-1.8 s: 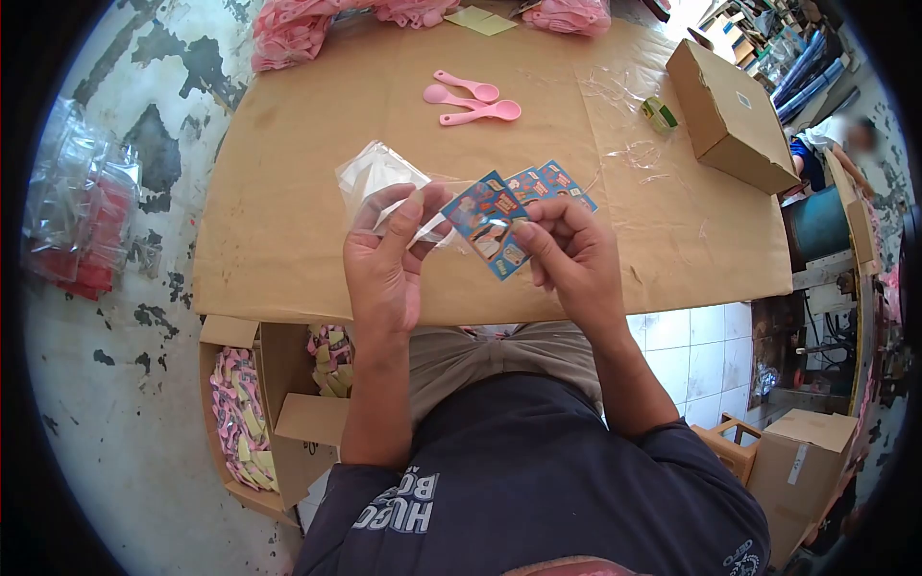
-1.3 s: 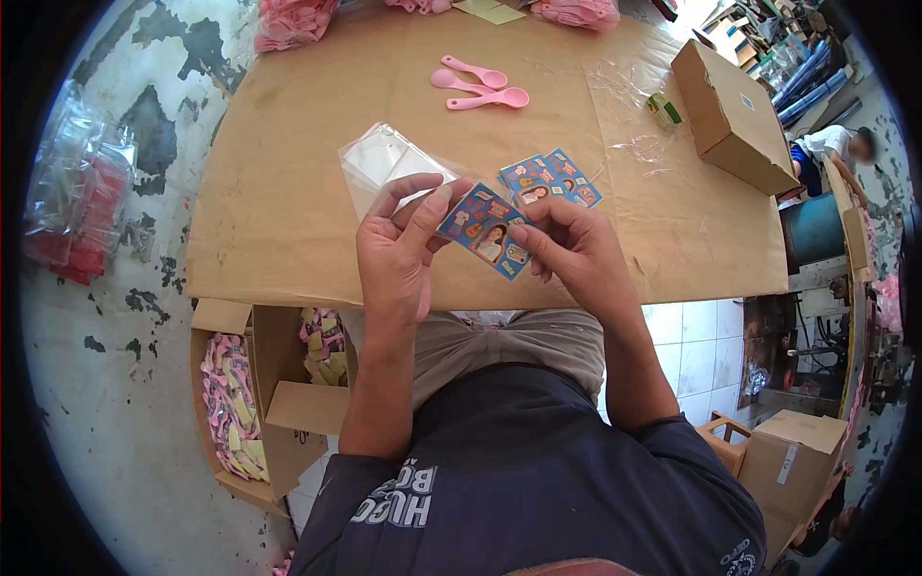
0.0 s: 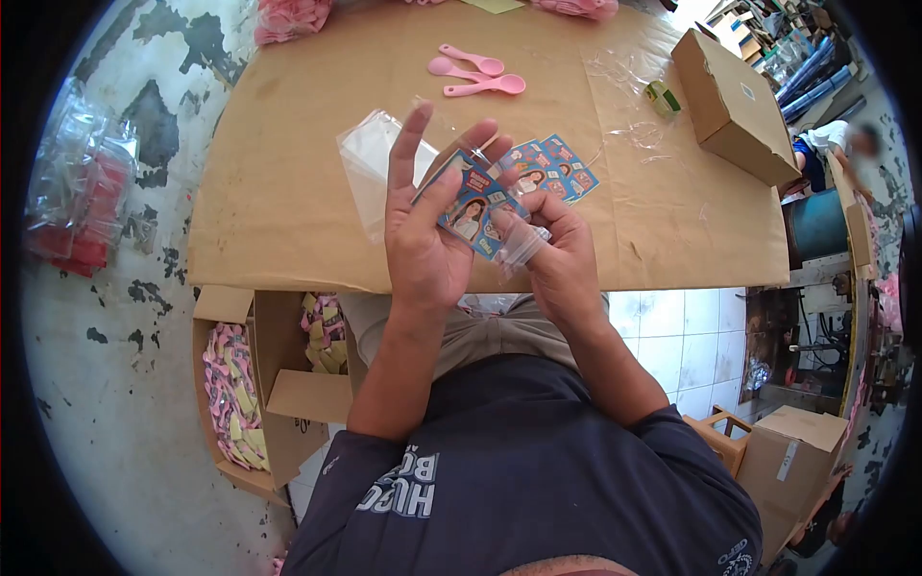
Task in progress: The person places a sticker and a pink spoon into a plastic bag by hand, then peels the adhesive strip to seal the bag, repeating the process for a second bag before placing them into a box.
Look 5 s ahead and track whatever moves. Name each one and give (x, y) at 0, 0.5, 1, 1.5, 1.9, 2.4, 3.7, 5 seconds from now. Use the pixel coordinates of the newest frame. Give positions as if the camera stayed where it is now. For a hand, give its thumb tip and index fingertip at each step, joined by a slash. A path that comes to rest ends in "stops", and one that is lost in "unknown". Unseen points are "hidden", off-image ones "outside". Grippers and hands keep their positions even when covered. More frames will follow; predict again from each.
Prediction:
blue sticker sheet: (473, 206) (432, 200) (322, 227) (315, 244) (314, 229) (292, 196) (432, 230) (484, 250)
clear plastic bag: (478, 206) (455, 209) (336, 228) (332, 241) (329, 228) (315, 199) (438, 242) (482, 239)
pink plastic spoon: (486, 86) (486, 86) (486, 86) (489, 84) (493, 82) (466, 212) (415, 214) (476, 306)
left hand: (451, 162)/(428, 102) (454, 174)/(441, 118) (282, 191)/(285, 158) (271, 214)/(288, 177) (266, 200)/(290, 165) (224, 199)/(258, 146) (391, 173)/(443, 153) (486, 213)/(463, 157)
right hand: (504, 217)/(506, 214) (480, 216)/(508, 214) (485, 136)/(476, 122) (456, 94)/(433, 85) (490, 73)/(481, 62) (522, 212)/(528, 203) (500, 235)/(481, 207) (530, 189)/(540, 164)

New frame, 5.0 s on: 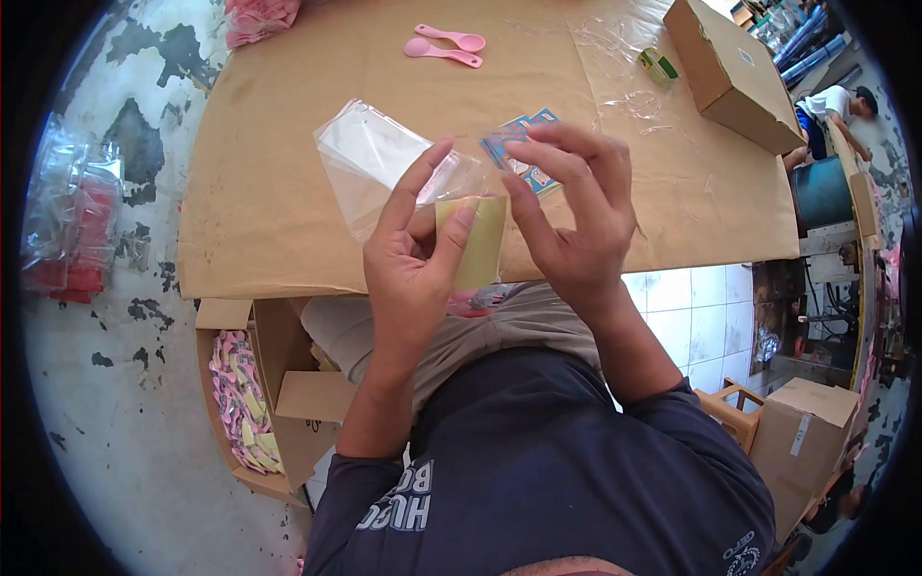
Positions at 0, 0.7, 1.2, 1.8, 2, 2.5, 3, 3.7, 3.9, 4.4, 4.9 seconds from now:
blue sticker sheet: (473, 242) (502, 256) (461, 230) (480, 226) (491, 229) (474, 225) (285, 202) (261, 210) stops
clear plastic bag: (470, 230) (502, 244) (461, 227) (480, 226) (491, 229) (474, 228) (288, 197) (257, 211) stops
pink plastic spoon: (468, 304) (467, 289) (465, 278) (484, 277) (495, 281) (481, 277) (281, 196) (253, 211) stops
clear plastic bag: hidden hidden hidden hidden hidden hidden (373, 179) (341, 192) (338, 216) (357, 194) (372, 193)
left hand: (471, 202)/(442, 142) (502, 232)/(478, 148) (439, 188)/(444, 165) (440, 198)/(445, 170) (433, 201)/(439, 179) (441, 206)/(421, 171) (265, 226)/(254, 185) (320, 235)/(346, 230) (339, 211)/(366, 198) (374, 203)/(381, 189) (366, 177)/(369, 154)
right hand: (518, 171)/(527, 142) (528, 126)/(531, 111) (609, 151)/(602, 148) (511, 178)/(498, 165) (521, 172)/(507, 168) (490, 195)/(493, 178) (459, 194)/(457, 181) (394, 203)/(390, 192) (407, 243)/(399, 232) (539, 159)/(569, 147) (544, 161)/(538, 162)

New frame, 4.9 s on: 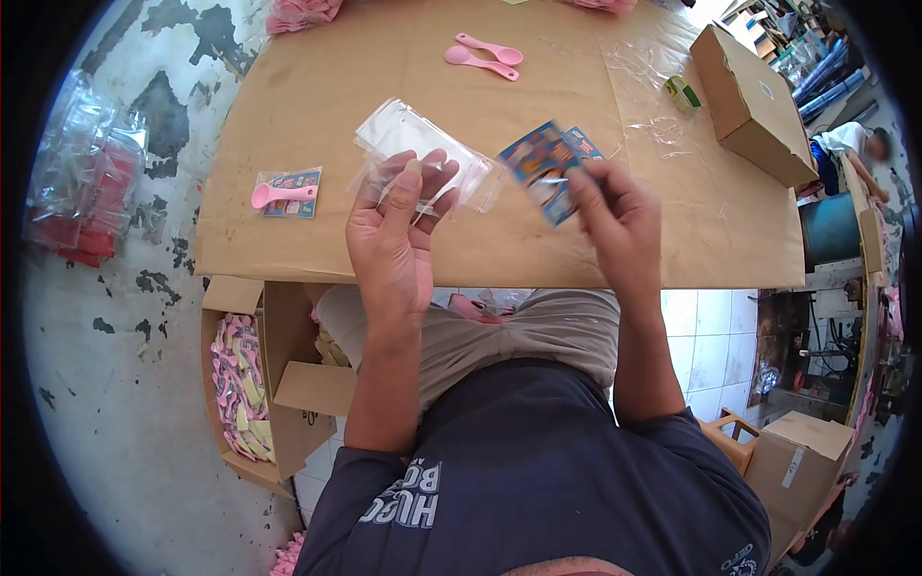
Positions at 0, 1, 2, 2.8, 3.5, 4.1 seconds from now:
blue sticker sheet: (547, 173) (459, 177) (435, 200) (357, 178) (327, 140) (460, 123)
clear plastic bag: (411, 187) (467, 176) (462, 216) (380, 194) (348, 159) (470, 142)
pink plastic spoon: (481, 62) (481, 62) (481, 62) (478, 62) (492, 148) (457, 140)
left hand: (409, 170)/(412, 150) (486, 186)/(485, 161) (447, 161)/(439, 110) (346, 145)/(365, 132) (284, 119)/(308, 104) (400, 81)/(437, 72)
right hand: (575, 174)/(568, 175) (505, 185)/(507, 178) (491, 225)/(522, 202) (498, 64)/(500, 51) (531, 153)/(524, 149) (503, 169)/(513, 149)

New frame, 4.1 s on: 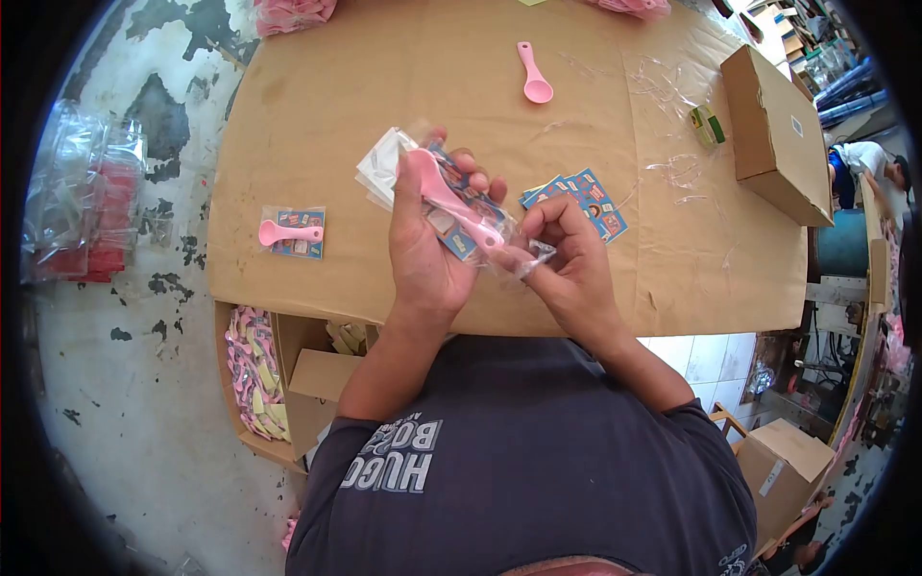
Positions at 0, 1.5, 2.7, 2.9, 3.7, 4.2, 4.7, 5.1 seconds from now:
blue sticker sheet: (461, 213) (513, 236) (525, 281) (514, 265) (520, 252) (518, 271) (528, 245) (288, 175)
clear plastic bag: (473, 216) (514, 226) (529, 271) (513, 257) (520, 251) (518, 274) (528, 245) (286, 175)
pink plastic spoon: (460, 209) (507, 278) (492, 299) (489, 302) (517, 292) (516, 327) (537, 284) (282, 178)
left hand: (396, 154)/(439, 129) (519, 212)/(513, 157) (520, 279)/(523, 195) (513, 249)/(512, 186) (509, 221)/(517, 195) (473, 234)/(482, 223) (517, 257)/(515, 193) (290, 205)/(261, 164)
right hand: (504, 251)/(517, 222) (552, 215)/(580, 163) (590, 174)/(596, 158) (742, 126)/(743, 118) (565, 225)/(556, 213) (565, 234)/(550, 242) (560, 233)/(588, 174) (568, 222)/(578, 210)

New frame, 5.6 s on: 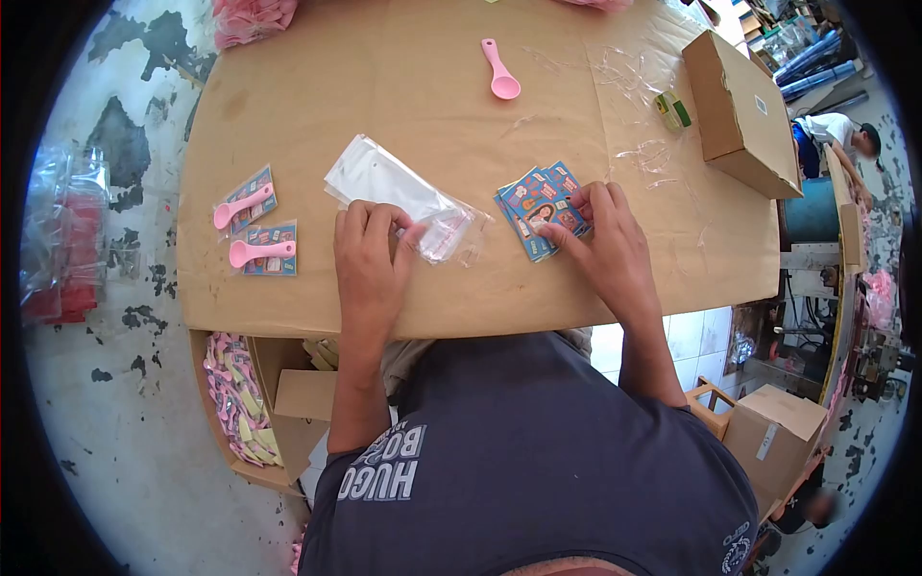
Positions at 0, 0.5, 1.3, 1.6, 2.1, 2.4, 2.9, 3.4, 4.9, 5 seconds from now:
blue sticker sheet: (550, 206) (586, 176) (474, 238) (488, 230) (591, 177) (537, 245) (529, 267) (467, 237) (482, 264) (461, 263)
clear plastic bag: (411, 209) (414, 206) (454, 268) (473, 278) (441, 189) (417, 214) (464, 213) (463, 207) (488, 260) (478, 261)
left hand: (419, 223)/(403, 217) (410, 221)/(406, 219) (466, 290)/(464, 282) (463, 297)/(435, 246) (455, 249)/(471, 217) (404, 212)/(407, 172) (459, 214)/(465, 174) (449, 219)/(459, 188) (477, 216)/(443, 143) (462, 219)/(436, 146)
right hand: (551, 220)/(581, 201) (601, 181)/(599, 183) (501, 203)/(504, 210) (525, 188)/(525, 196) (597, 173)/(593, 161) (554, 238)/(546, 224) (541, 258)/(532, 242) (509, 236)/(514, 224) (489, 255)/(496, 244) (478, 259)/(491, 243)

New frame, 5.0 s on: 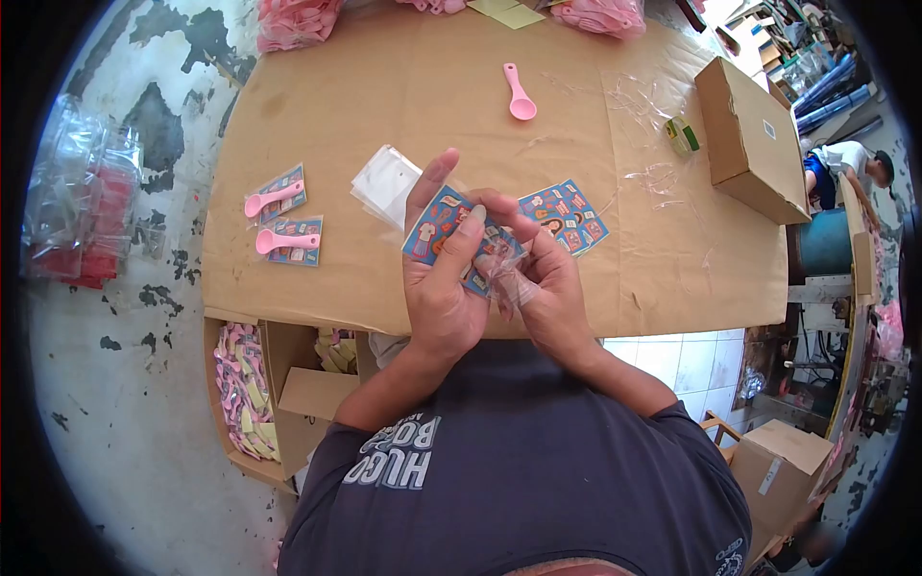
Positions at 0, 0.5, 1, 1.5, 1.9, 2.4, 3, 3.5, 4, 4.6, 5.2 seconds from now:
blue sticker sheet: (460, 239) (357, 249) (345, 262) (346, 254) (351, 253) (368, 243) (418, 226) (402, 236) (395, 228) (441, 244) (439, 249)
clear plastic bag: (483, 256) (365, 252) (356, 268) (356, 258) (363, 259) (379, 247) (430, 228) (416, 239) (415, 232) (459, 252) (452, 261)
pink plastic spoon: (519, 92) (519, 92) (519, 92) (499, 99) (520, 125) (503, 278) (505, 265) (491, 270) (486, 261) (460, 247) (435, 225)
left hand: (469, 215)/(451, 153) (326, 210)/(333, 181) (317, 233)/(332, 206) (325, 222)/(339, 196) (325, 224)/(338, 199) (322, 223)/(335, 185) (378, 205)/(385, 153) (364, 221)/(369, 165) (366, 214)/(368, 160) (407, 211)/(436, 168) (424, 201)/(445, 181)
right hand: (484, 257)/(498, 245) (519, 263)/(527, 254) (576, 85)/(556, 70) (524, 92)/(508, 80) (546, 128)/(548, 123) (541, 294)/(528, 277) (552, 284)/(544, 270) (538, 288)/(537, 272) (533, 284)/(531, 267) (517, 277)/(521, 251) (506, 320)/(497, 311)

